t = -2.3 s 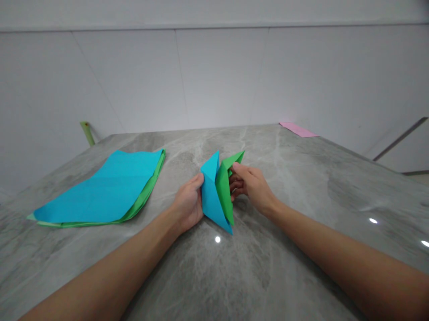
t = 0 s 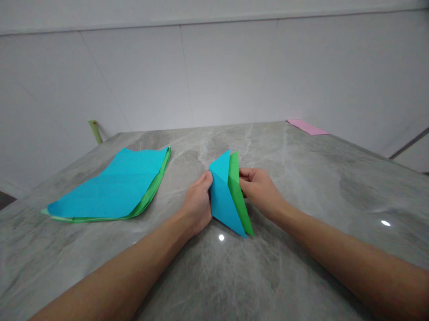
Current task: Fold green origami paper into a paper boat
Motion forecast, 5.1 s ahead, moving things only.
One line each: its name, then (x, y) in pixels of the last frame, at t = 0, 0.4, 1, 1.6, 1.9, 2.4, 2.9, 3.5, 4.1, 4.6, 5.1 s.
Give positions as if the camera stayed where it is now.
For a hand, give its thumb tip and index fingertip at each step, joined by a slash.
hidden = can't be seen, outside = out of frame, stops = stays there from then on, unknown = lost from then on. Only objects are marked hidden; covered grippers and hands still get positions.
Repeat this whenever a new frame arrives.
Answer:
blue folded paper boat: (223, 194) (234, 189) (261, 158) (260, 160) (260, 160) (260, 161) (272, 157) hidden hidden hidden hidden
green folded paper boat: (238, 192) (244, 194) (275, 154) (278, 161) (278, 161) (276, 156) (301, 154) (296, 156) stops
blue paper sheet with pale green sheet beneath: (117, 185) (117, 185) (117, 185) (117, 185) (117, 185) (118, 183) (117, 178) (227, 187) (215, 182) (201, 184) (201, 183)
left hand: (212, 174)/(223, 170) (242, 184)/(226, 168) (229, 183)/(220, 172) (174, 166)/(167, 158) (158, 174)/(151, 172) (156, 172)/(154, 178) (155, 156)/(155, 160) (199, 200)/(202, 200) (215, 201)/(216, 177) (219, 211)/(224, 185) (209, 195)/(219, 184)
right hand: (226, 183)/(223, 185) (232, 184)/(229, 185) (269, 155)/(262, 157) (238, 183)/(227, 188) (238, 181)/(228, 185) (265, 165)/(268, 163) (265, 156)/(265, 154) (259, 162)/(260, 157) (243, 169)/(255, 172) (238, 162)/(231, 180) (240, 167)/(232, 181)

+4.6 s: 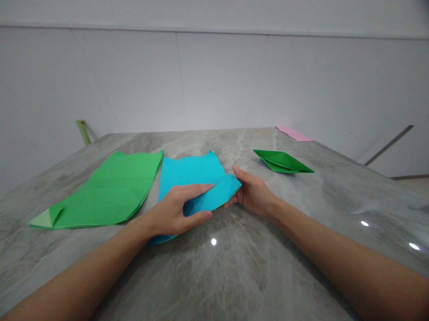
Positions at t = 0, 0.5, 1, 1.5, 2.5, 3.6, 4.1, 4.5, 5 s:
blue paper sheet with pale green sheet beneath: (193, 189) (193, 188) (190, 187) (189, 187) (189, 186) (124, 171) (109, 189) stops
creased green paper sheet: hidden hidden hidden hidden (215, 203) (202, 181) (195, 182) (216, 197) (212, 197)
left hand: (210, 215)/(216, 189) (201, 199)/(212, 188) (200, 200)/(210, 187) (200, 200)/(210, 187) (202, 206)/(214, 190) (88, 179)/(97, 180) (157, 183)/(168, 177) (170, 175)/(175, 166) (200, 199)/(198, 180)
right hand: (229, 167)/(223, 184) (231, 172)/(224, 185) (228, 188)/(220, 189) (221, 195)/(220, 195) (219, 197)/(221, 202) (237, 181)/(242, 195) (220, 201)/(214, 189) (216, 213)/(210, 195) (227, 182)/(234, 169)

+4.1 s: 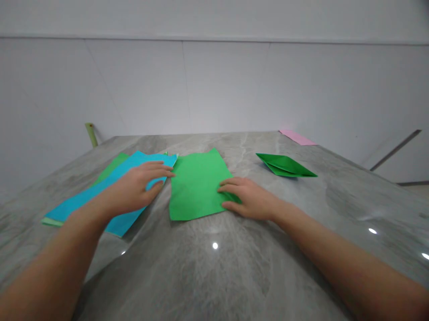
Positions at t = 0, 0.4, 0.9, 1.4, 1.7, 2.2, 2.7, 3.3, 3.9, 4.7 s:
creased green paper sheet: (199, 185) (220, 199) (215, 199) (211, 196) (215, 195) (212, 189) (216, 188) (214, 192) (215, 202) (215, 189)
left hand: (163, 184)/(173, 179) (175, 177)/(180, 169) (203, 201)/(201, 182) (196, 187)/(191, 177) (191, 182)/(182, 163) (185, 172)/(181, 162) (188, 176)/(185, 165) (181, 171)/(181, 169) unknown
right hand: (224, 203)/(218, 192) (219, 215)/(213, 197) (230, 185)/(237, 172) (240, 182)/(237, 169) (242, 176)/(235, 167) (239, 171)/(235, 167) (243, 166)/(242, 162) (242, 169)/(241, 164) (258, 163)/(245, 151) (241, 191)/(225, 169)

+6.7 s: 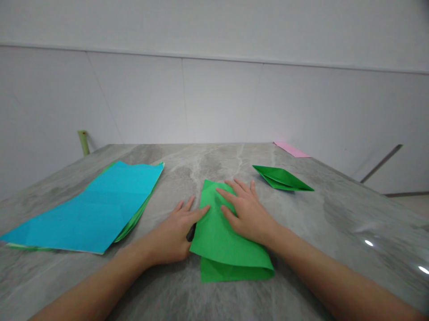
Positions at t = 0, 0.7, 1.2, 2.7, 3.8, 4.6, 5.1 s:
creased green paper sheet: (230, 232) (228, 225) (226, 223) (215, 206) (219, 268) (223, 271) (235, 283)
left hand: (203, 245)/(212, 209) (204, 247)/(206, 201) (202, 247)/(205, 203) (186, 190)/(184, 193) (191, 195)/(195, 188) (208, 224)/(207, 204) (207, 238)/(207, 211)
right hand: (224, 208)/(216, 191) (216, 264)/(197, 216) (236, 256)/(193, 245) (238, 195)/(236, 194) (220, 236)/(201, 213) (223, 199)/(218, 184) (218, 212)/(213, 208)

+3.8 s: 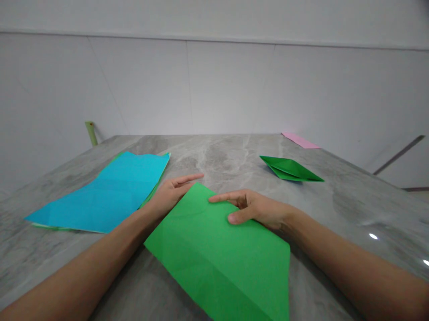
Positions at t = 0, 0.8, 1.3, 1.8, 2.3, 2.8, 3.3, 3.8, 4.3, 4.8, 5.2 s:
creased green paper sheet: (227, 251) (230, 255) (241, 266) (245, 267) (256, 268) (257, 268) (256, 269) (255, 269) (253, 267) (254, 259) (253, 258)
left hand: (198, 183)/(202, 177) (215, 211)/(214, 192) (214, 224)/(214, 200) (219, 229)/(220, 217) (229, 235)/(227, 216) (219, 223)/(224, 217) (214, 217)/(220, 215) (214, 221)/(216, 225) (210, 224)/(220, 206) (213, 230)/(222, 207) (211, 219)/(220, 213)
right hand: (229, 221)/(209, 200) (230, 188)/(225, 173) (224, 200)/(220, 197) (225, 199)/(224, 202) (223, 196)/(224, 201) (225, 199)/(220, 195) (225, 201)/(224, 198) (224, 200)/(224, 198) (224, 198)/(224, 196) (226, 193)/(227, 193) (226, 193)/(227, 192)

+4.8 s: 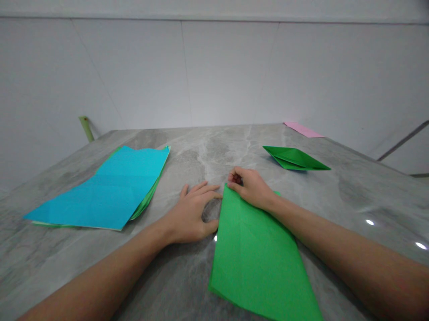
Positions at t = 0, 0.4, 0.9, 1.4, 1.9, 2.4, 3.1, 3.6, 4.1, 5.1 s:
creased green paper sheet: (260, 249) (259, 248) (259, 247) (256, 246) (256, 247) (233, 207) (221, 201) (223, 200) (221, 200) (221, 209)
left hand: (218, 222)/(225, 198) (215, 211)/(224, 205) (218, 209)/(225, 206) (239, 223)/(230, 200) (223, 205)/(230, 199) (235, 248)/(243, 216) (201, 192)/(199, 183) (196, 188)/(199, 182) (212, 201)/(204, 181) (225, 206)/(215, 183)
right hand: (230, 185)/(230, 184) (229, 184)/(230, 184) (229, 184)/(229, 183) (229, 181)/(229, 181) (228, 182)/(228, 181) (236, 173)/(230, 168) (211, 223)/(206, 190) (211, 255)/(191, 246) (217, 206)/(216, 185) (225, 187)/(230, 172)

